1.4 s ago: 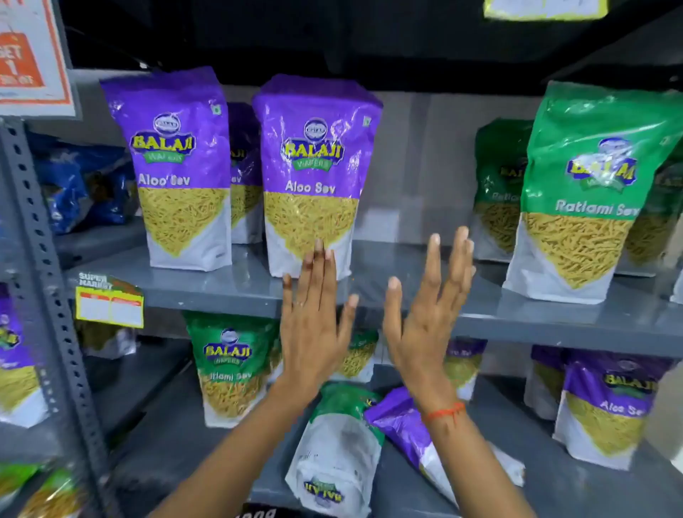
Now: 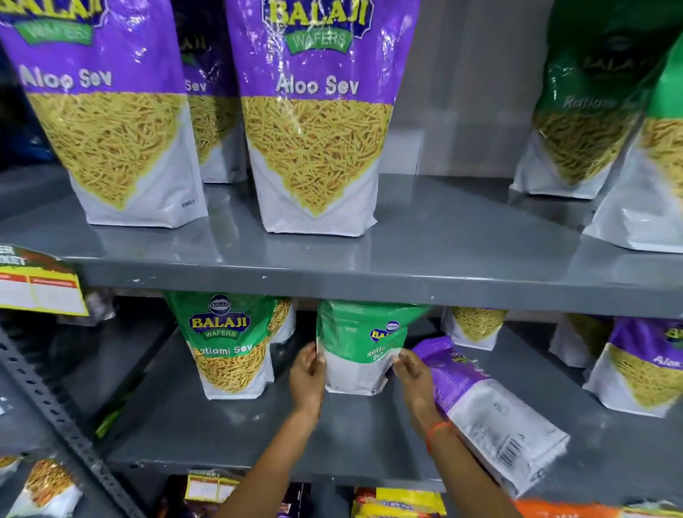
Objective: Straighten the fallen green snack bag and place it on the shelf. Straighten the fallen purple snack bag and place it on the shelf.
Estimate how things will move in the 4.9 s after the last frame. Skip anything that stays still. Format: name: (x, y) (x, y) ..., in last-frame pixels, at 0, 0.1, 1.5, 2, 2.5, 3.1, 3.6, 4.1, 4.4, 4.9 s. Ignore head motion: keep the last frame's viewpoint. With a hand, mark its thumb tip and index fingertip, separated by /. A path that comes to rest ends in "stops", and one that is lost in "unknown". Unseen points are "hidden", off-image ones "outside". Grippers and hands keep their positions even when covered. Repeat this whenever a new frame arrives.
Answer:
purple Aloo Sev snack bag: (489, 411) (489, 411) (483, 413) (502, 392) (521, 354) (518, 353) (517, 352) (543, 345) stops
purple Aloo Sev snack bag: (644, 363) (644, 363) (644, 363) (644, 363) (644, 363) (644, 363) (644, 363) (644, 363) (629, 339) outside
left hand: (321, 365)/(318, 350) (337, 379)/(318, 357) (446, 418)/(425, 421) (459, 409)/(474, 416) (488, 374)/(475, 365) (534, 382)/(493, 362) (518, 376)/(486, 347) (659, 380)/(597, 337) (619, 386)/(601, 364) outside/(665, 459)
right hand: (395, 366)/(389, 356) (393, 367)/(389, 358) (461, 381)/(476, 372) (529, 393)/(527, 392) (548, 377)/(539, 372) (526, 414)/(532, 389) (524, 385)/(541, 366) (657, 384)/outside (656, 383)/(650, 351) outside

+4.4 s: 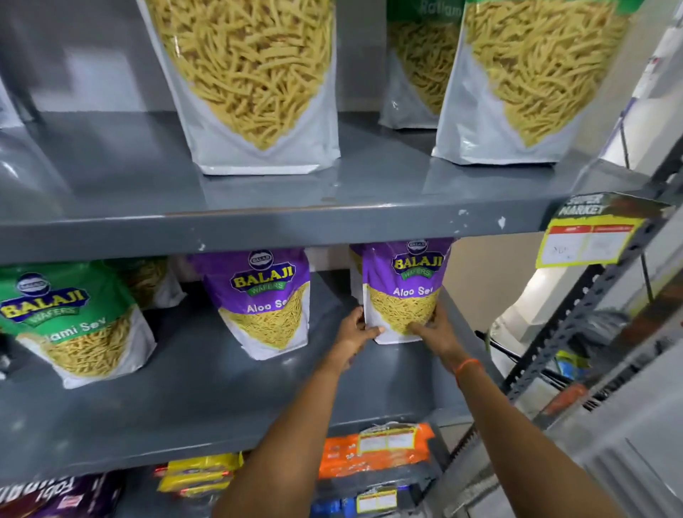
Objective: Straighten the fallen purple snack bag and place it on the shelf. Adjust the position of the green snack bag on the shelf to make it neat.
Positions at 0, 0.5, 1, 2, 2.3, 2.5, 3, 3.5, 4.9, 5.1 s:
purple Aloo Sev snack bag: (264, 299) (264, 299) (264, 299) (278, 313) (289, 344) (293, 357) (285, 365) stops
purple Aloo Sev snack bag: (406, 286) (457, 336) (464, 340) (482, 339) (482, 339) (482, 339) (482, 339) (482, 339) (482, 339) hidden
left hand: (385, 335)/(377, 316) (422, 413)/(411, 397) (429, 412)/(417, 390) (266, 367)/(252, 344) (256, 420)/(245, 401) (257, 437)/(250, 413) (246, 435)/(222, 382) (11, 394)/outside outside outside
right hand: (401, 327)/(421, 295) (460, 404)/(467, 364) (463, 411)/(477, 369) (295, 362)/(314, 330) (298, 417)/(315, 387) (298, 435)/(317, 401) (295, 442)/(326, 401) (93, 388)/(131, 338) outside outside

